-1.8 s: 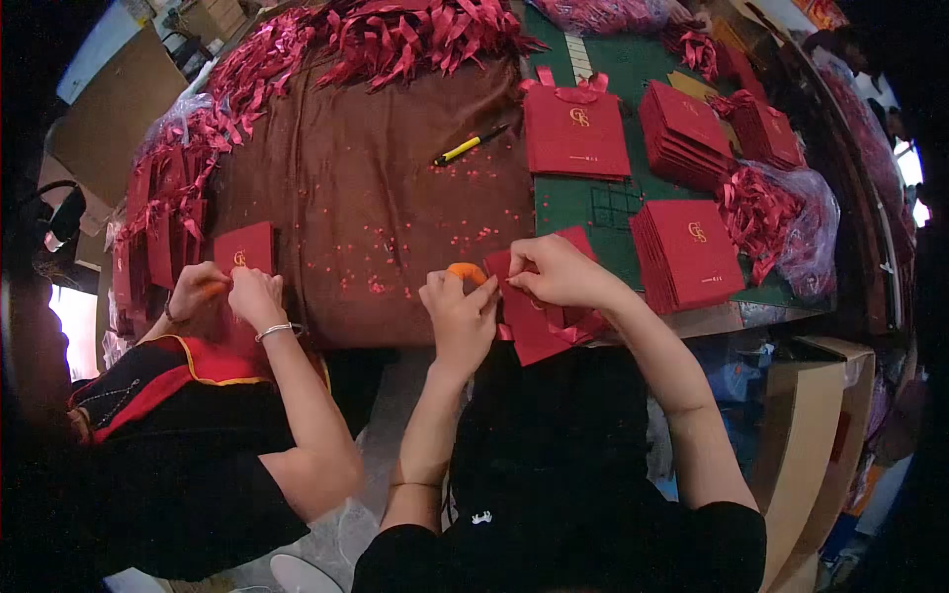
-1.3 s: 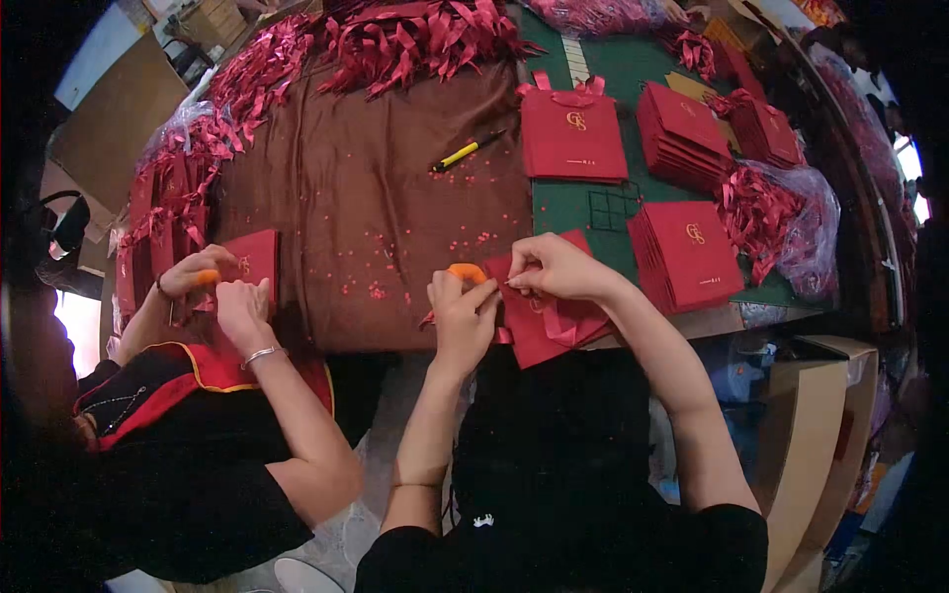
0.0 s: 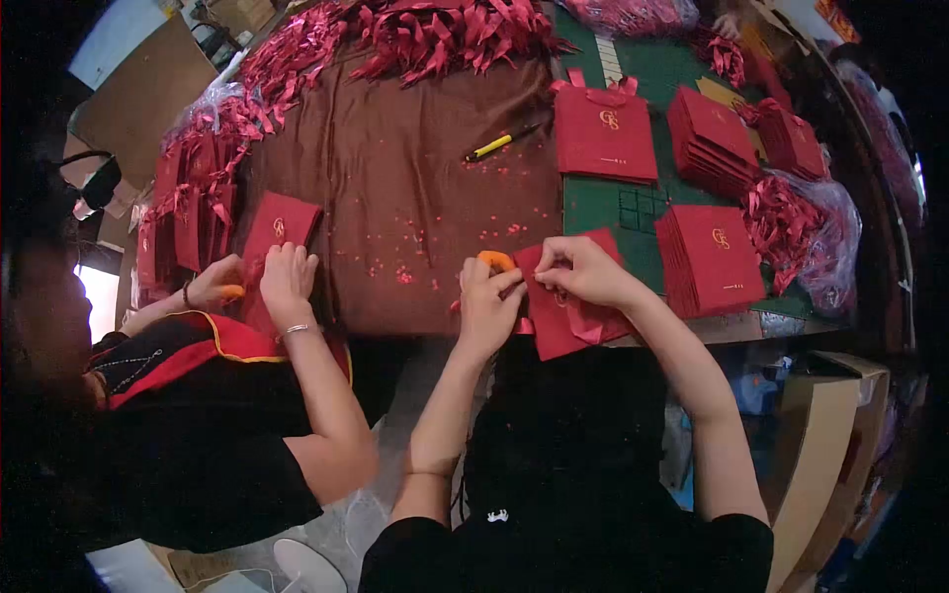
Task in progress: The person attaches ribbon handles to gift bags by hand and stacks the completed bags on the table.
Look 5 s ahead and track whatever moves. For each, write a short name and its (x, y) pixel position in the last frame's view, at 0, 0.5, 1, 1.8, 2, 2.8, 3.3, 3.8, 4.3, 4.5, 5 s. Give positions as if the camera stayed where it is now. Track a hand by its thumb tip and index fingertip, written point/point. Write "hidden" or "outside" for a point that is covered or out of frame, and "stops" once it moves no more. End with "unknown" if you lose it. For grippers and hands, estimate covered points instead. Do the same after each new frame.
red satin ribbon handle: (581, 322) (580, 322) (579, 322) (575, 327) (575, 325) (561, 292) (504, 285) (501, 285) (499, 282) (533, 294) (548, 309)
left hand: (518, 288)/(516, 275) (521, 292)/(517, 281) (518, 286)/(516, 276) (521, 290)/(519, 278) (523, 291)/(521, 279) (515, 287)/(517, 276) (466, 290)/(465, 282) (445, 291)/(442, 286) (441, 290)/(439, 283) (434, 288)/(431, 266) (524, 310)/(517, 271)
right hand: (539, 279)/(547, 276) (539, 280)/(548, 281) (542, 283)/(545, 277) (542, 282)/(544, 280) (540, 280)/(542, 280) (546, 289)/(548, 268) (540, 296)/(548, 271) (533, 302)/(543, 277) (534, 301)/(539, 276) (532, 299)/(536, 276) (559, 345)/(570, 311)

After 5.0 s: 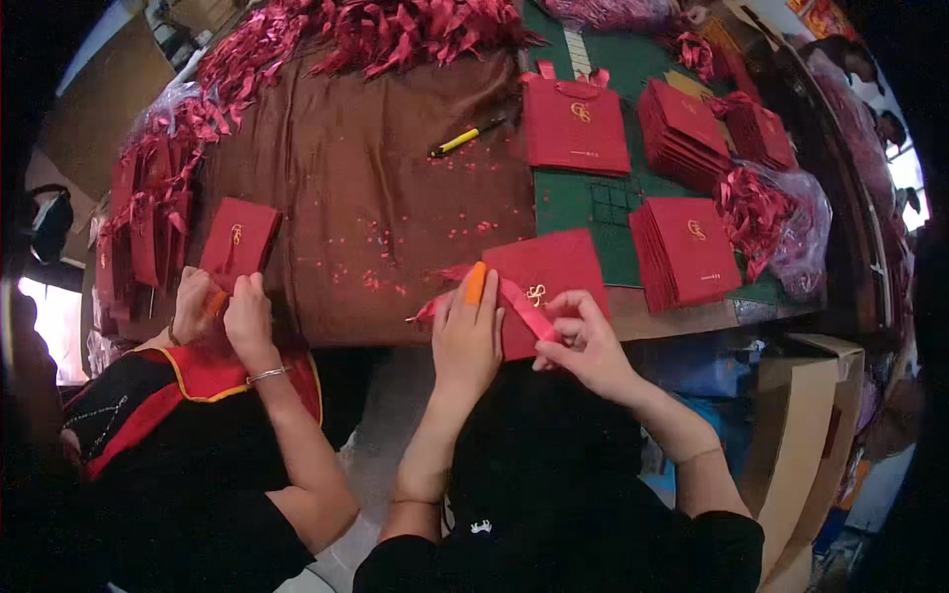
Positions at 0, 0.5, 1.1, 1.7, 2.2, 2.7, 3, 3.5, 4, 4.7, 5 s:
red gift bag with gold logo: (546, 292) (546, 294) (546, 295) (539, 295) (539, 294) (537, 293) (536, 291) (530, 292) (546, 303) (585, 275) (570, 285)
red satin ribbon handle: (526, 310) (557, 338) (565, 296) (567, 301) (567, 301) (566, 307) (565, 301) (565, 322) (568, 319) (502, 348) (488, 340)
left hand: (500, 311)/(491, 272) (497, 313)/(490, 275) (498, 338)/(494, 322) (499, 341)/(495, 325) (501, 341)/(498, 326) (503, 345)/(504, 331) (506, 348)/(504, 331) (507, 349)/(501, 333) (501, 373)/(496, 357) (459, 369)/(457, 354) (409, 345)/(409, 329)
right hand: (541, 347)/(549, 311) (577, 394)/(560, 405) (534, 318)/(532, 309) (531, 324)/(532, 317) (529, 332)/(530, 327) (527, 338)/(529, 334) (523, 335)/(530, 333) (524, 351)/(525, 326) (582, 337)/(562, 317) (618, 295)/(598, 285) (624, 320)/(600, 284)

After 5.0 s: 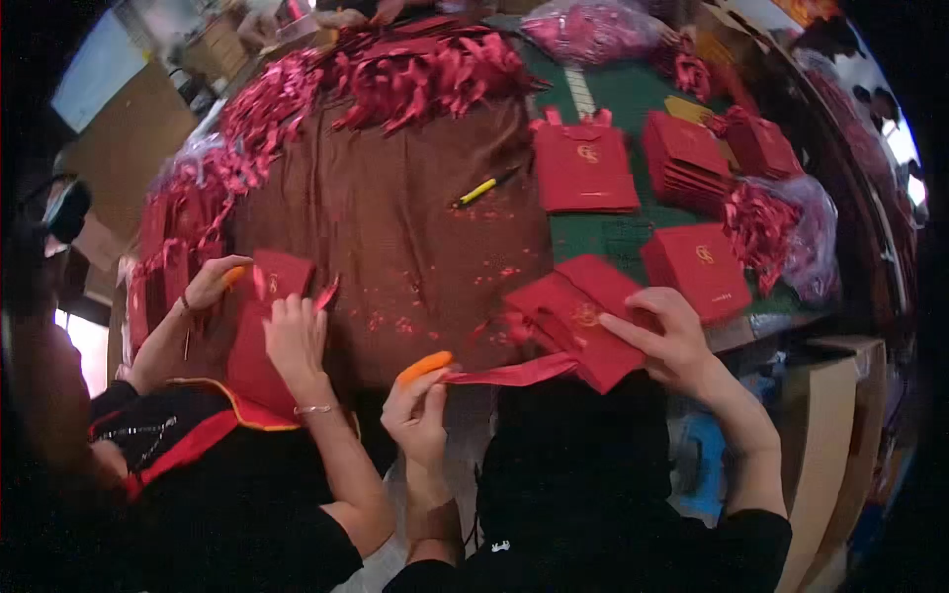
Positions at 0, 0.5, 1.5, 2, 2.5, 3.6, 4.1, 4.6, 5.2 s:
red gift bag with gold logo: (581, 319) (585, 132) (581, 160) stops
red gift bag with gold logo: (703, 267) (703, 267) (703, 267) (703, 267) (702, 268) (550, 336) (543, 343) (526, 350) (544, 339)
red satin ribbon handle: (512, 374) (583, 85) (562, 118) (579, 123) stops
red satin ribbon handle: hidden hidden hidden hidden hidden hidden hidden (756, 216) (858, 266)
left hand: (440, 380)/(440, 366) (462, 321)/(462, 302) (602, 240)/(598, 201) (591, 205)/(602, 184) (608, 293)/(602, 250) (539, 330)/(518, 287) (536, 334)/(505, 298) (502, 324)/(491, 308) (497, 327)/(500, 312)
right hand: (634, 346)/(607, 315) (627, 124)/(636, 119) (580, 129)/(578, 106) (592, 97)/(598, 72) (710, 344)/(714, 262) (707, 277)/(714, 262) (742, 228)/(748, 233) (749, 212)/(752, 219) (839, 255)/(837, 254)

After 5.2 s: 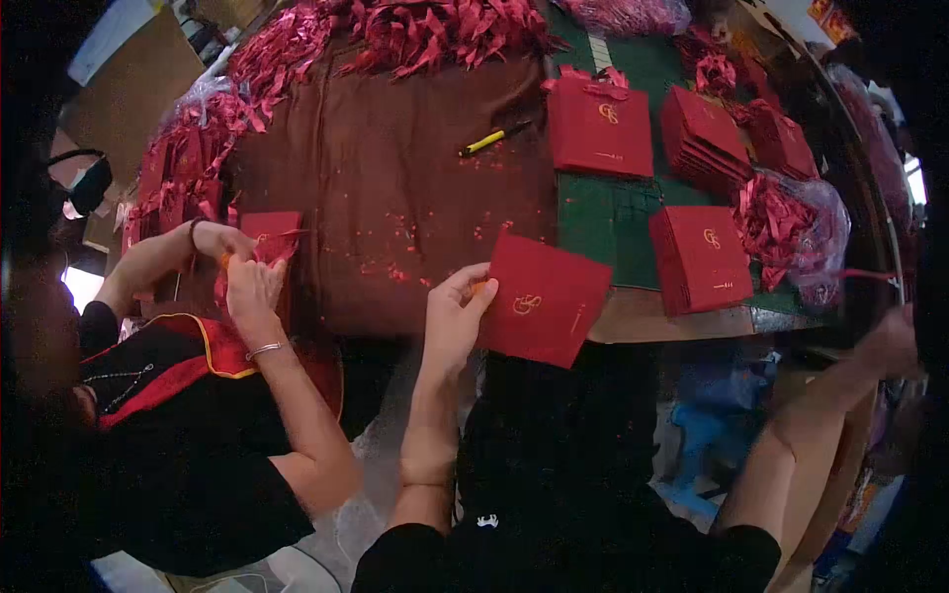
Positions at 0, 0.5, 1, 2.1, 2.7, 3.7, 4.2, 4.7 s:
red gift bag with gold logo: (543, 299) (568, 296) (567, 287) (586, 286) stops
red satin ribbon handle: (872, 279) (617, 353) (583, 304) hidden (576, 318) (583, 330) (580, 325) (590, 324)
left hand: (494, 281)/(499, 266) (533, 291)/(530, 269) (540, 292)/(531, 262) (546, 288)/(534, 255) (544, 269)/(550, 259) (535, 280)/(532, 266) (532, 282)/(529, 267) (540, 280)/(535, 257)
right hand: (854, 263)/(852, 261) (616, 297)/(611, 285) (559, 287)/(560, 277) (553, 270)/(561, 264) (562, 267)/(573, 264) (558, 273)/(561, 268) (557, 272)/(560, 265) (560, 267)/(562, 259)

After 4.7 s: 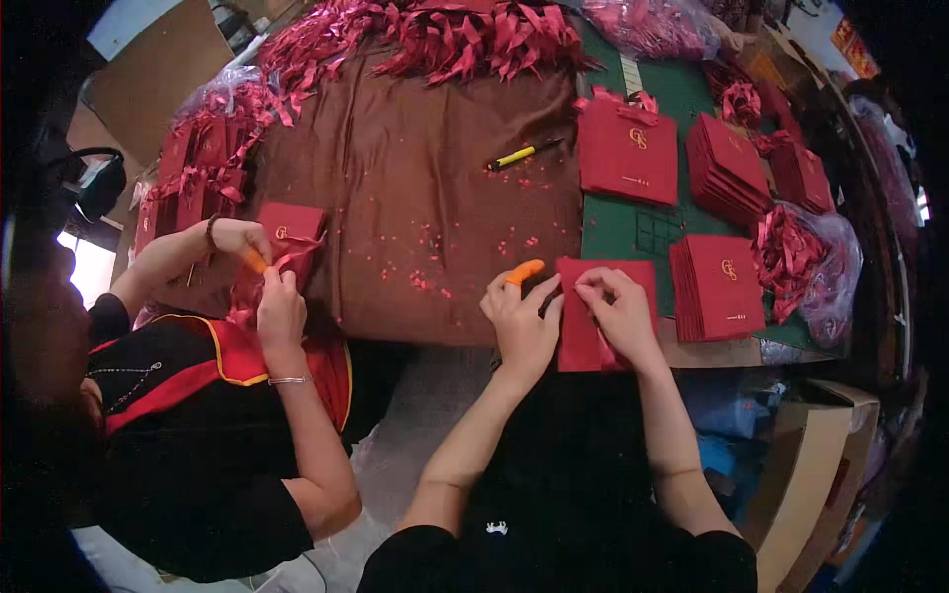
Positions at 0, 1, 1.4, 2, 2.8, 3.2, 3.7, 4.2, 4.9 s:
red satin ribbon handle: (607, 347) (547, 284) (546, 282) (602, 351) (602, 315) (601, 306) (603, 319) (627, 315) (637, 316)
left hand: (561, 300)/(559, 277) (522, 280)/(519, 276) (492, 275)/(497, 249) (579, 323)/(573, 278) (551, 338)/(552, 324) (553, 336)/(557, 320) (559, 341)/(562, 326) (563, 346)/(565, 333) (566, 344)/(567, 333)
right hand: (582, 288)/(584, 280) (588, 297)/(599, 285) (585, 299)/(593, 298) (624, 423)/(623, 399) (620, 324)/(607, 319) (638, 318)/(634, 305) (583, 350)/(591, 341) (597, 351)/(599, 341) (606, 340)/(611, 330)

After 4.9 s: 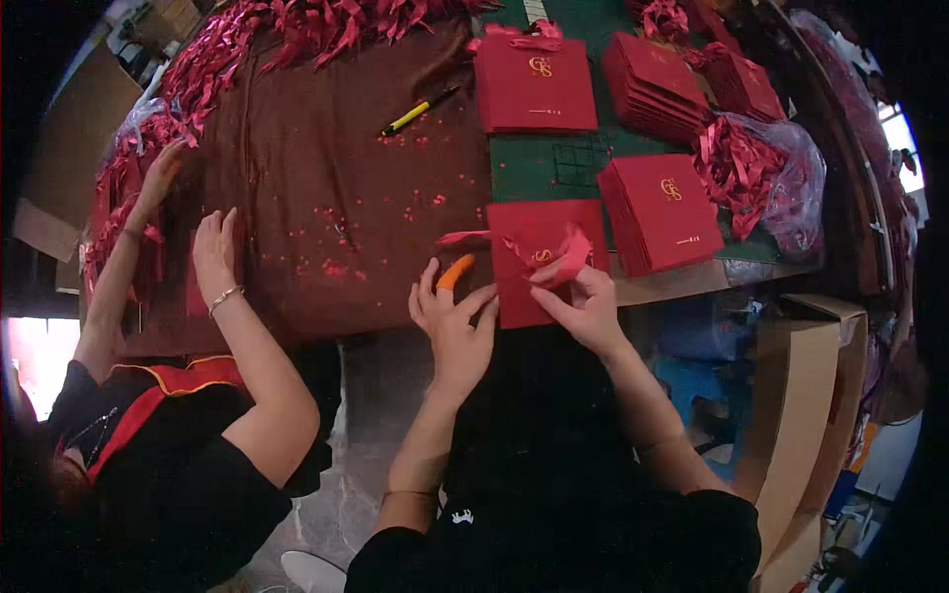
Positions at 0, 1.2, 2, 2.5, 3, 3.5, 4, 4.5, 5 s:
red gift bag with gold logo: (547, 262) (553, 258) (554, 262) (546, 261) (536, 260) (506, 257) (497, 256) (488, 256) (486, 258)
red satin ribbon handle: (564, 258) (523, 259) (534, 262) (469, 278) (438, 280) (433, 264) (404, 269) hidden hidden
red satin ribbon handle: hidden hidden hidden hidden hidden hidden (737, 145) (752, 396) (497, 306)
left hand: (494, 302)/(493, 290) (503, 308)/(507, 293) (468, 289)/(473, 275) (407, 301)/(408, 291) (400, 282)/(398, 271) (416, 271)/(413, 259) (361, 280)/(334, 248) (423, 247)/(418, 233) (432, 250)/(424, 232)
right hand: (533, 291)/(537, 279) (523, 300)/(529, 290) (574, 247)/(562, 260) (536, 337)/(537, 276) (598, 193)/(606, 170) (737, 154)/(742, 151) (745, 122)/(745, 121) (828, 379)/(826, 366) (454, 227)/(454, 216)

